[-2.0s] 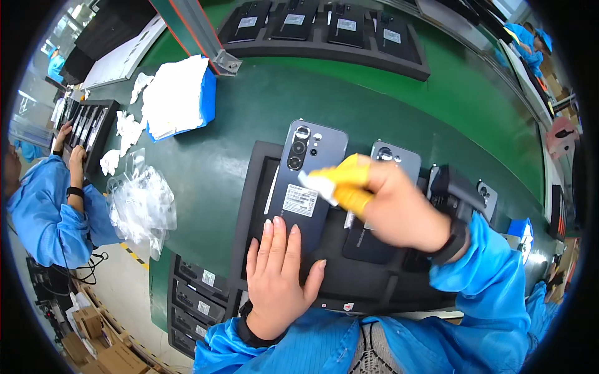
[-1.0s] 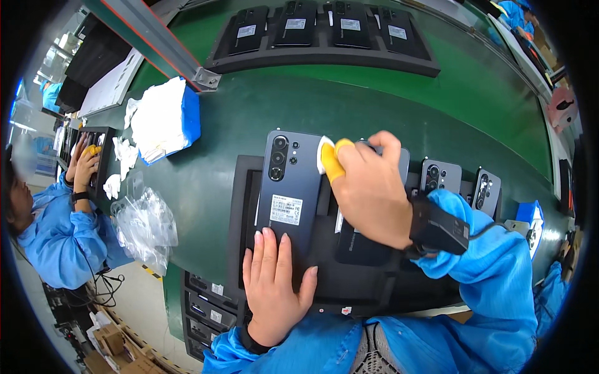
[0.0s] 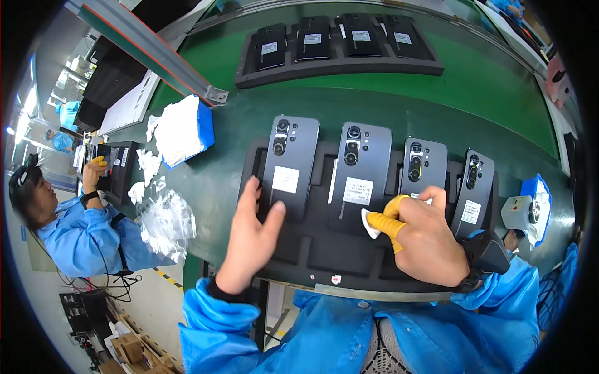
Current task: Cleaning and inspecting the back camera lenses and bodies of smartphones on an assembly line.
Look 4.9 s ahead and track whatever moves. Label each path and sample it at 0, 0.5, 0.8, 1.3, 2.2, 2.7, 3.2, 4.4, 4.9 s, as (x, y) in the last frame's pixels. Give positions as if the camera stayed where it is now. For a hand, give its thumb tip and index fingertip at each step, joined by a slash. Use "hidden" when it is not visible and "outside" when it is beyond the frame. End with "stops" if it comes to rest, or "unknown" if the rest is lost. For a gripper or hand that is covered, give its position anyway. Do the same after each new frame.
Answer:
dark blue smartphone: (288, 168) (291, 173) (282, 173) (303, 262) (339, 280) (349, 281) (342, 283) (282, 170) (305, 205)
small folded white wipe: (369, 223) (364, 235) (366, 228) (380, 218) (355, 268) (353, 276) (384, 213) (407, 273) (407, 273)
left hand: (280, 206)/(253, 181) (286, 173)/(262, 166) (272, 175)/(272, 164) (273, 238)/(290, 227) (306, 258)/(322, 248) (318, 254)/(337, 249) (321, 255)/(343, 253) (256, 147)/(266, 143) (341, 216)/(322, 201)
right hand: (395, 235)/(377, 225) (391, 248)/(375, 238) (387, 241)/(374, 230) (398, 230)/(382, 217) (371, 270)/(357, 265) (365, 285)/(360, 274) (405, 226)/(390, 210) (426, 285)/(411, 277) (425, 282)/(413, 269)

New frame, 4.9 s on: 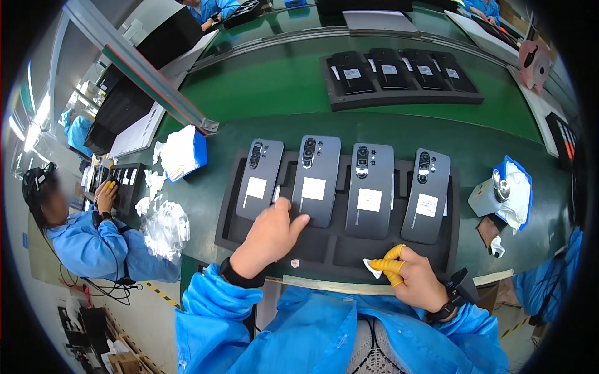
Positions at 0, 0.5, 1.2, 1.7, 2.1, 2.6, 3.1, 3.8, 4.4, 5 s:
dark blue smartphone: (315, 180) (316, 197) (300, 257) (306, 291) (307, 292) (306, 284) (303, 279) (294, 215) (309, 195) (309, 195)
dark blue smartphone: (370, 191) (370, 191) (370, 191) (370, 191) (370, 191) (370, 191) (370, 191) (370, 191) (370, 191) (370, 205)
small folded white wipe: (373, 268) (382, 274) (383, 273) (381, 265) (339, 274) (357, 271) (328, 241) (357, 260) (380, 254) (386, 256)
left hand: (304, 217)/(289, 206) (310, 193)/(302, 193) (288, 257)/(291, 229) (295, 294)/(299, 271) (296, 295)/(296, 270) (293, 287)/(292, 256) (294, 272)/(301, 245) (279, 209)/(287, 187) (343, 218)/(341, 207) (356, 199)/(361, 192)
right hand: (392, 277)/(377, 264) (400, 283)/(384, 271) (403, 280)/(384, 268) (397, 275)/(385, 257) (353, 289)/(343, 274) (378, 284)/(359, 267) (345, 260)/(328, 237) (374, 271)/(359, 257) (392, 268)/(382, 254) (394, 266)/(388, 254)

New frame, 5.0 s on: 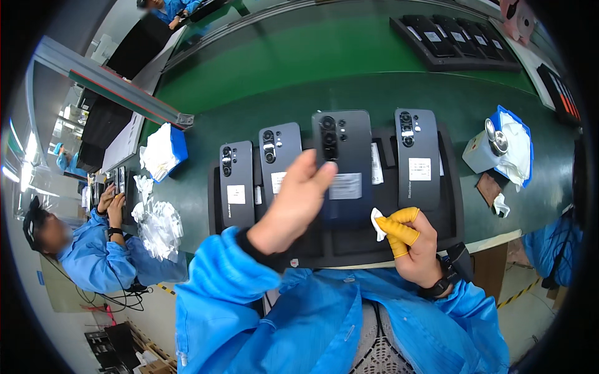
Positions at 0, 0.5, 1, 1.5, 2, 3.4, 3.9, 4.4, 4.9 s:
dark blue smartphone: (343, 169) (298, 253) (297, 255) (293, 244) (280, 242) (312, 165) (352, 156) (362, 152) (362, 152)
small folded white wipe: (377, 223) (369, 214) (335, 236) (349, 237) (347, 234) (335, 238) (420, 201) (420, 195) (433, 191)
left hand: (335, 165)/(340, 157) (284, 248)/(288, 232) (284, 250)/(286, 236) (276, 243)/(282, 227) (272, 231)/(284, 218) (280, 156)/(298, 147) (332, 151)/(324, 129) (396, 168)/(383, 159) (404, 157)/(395, 154)
right hand: (388, 234)/(379, 221) (388, 231)/(374, 213) (352, 253)/(345, 239) (371, 252)/(357, 235) (370, 251)/(352, 230) (361, 260)/(340, 244) (430, 219)/(425, 198) (429, 210)/(424, 192) (438, 208)/(436, 189)

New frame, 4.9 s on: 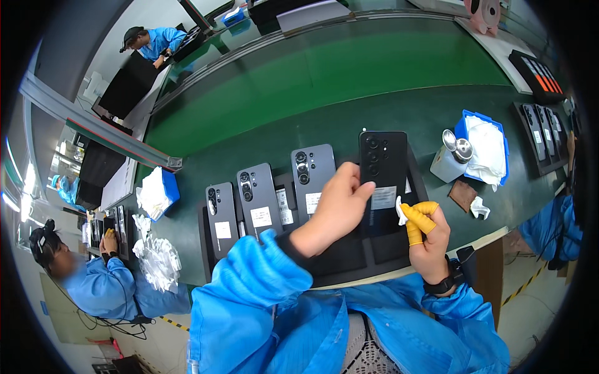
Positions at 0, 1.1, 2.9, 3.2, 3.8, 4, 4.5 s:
dark blue smartphone: (383, 183) (266, 243) (305, 193) (371, 182) (376, 176) stops
small folded white wipe: (401, 210) (399, 213) (355, 245) (440, 204) (445, 207) stops
left hand: (370, 183)/(362, 181) (247, 231)/(257, 215) (282, 194)/(296, 184) (360, 177)/(366, 174) (342, 231)/(346, 218) (343, 287)/(343, 264) (319, 287)/(320, 270)
right hand: (409, 225)/(402, 209) (410, 223)/(400, 210) (370, 260)/(357, 245) (444, 223)/(442, 206) (481, 187)/(479, 171) (493, 140)/(485, 125) (515, 120)/(515, 109)

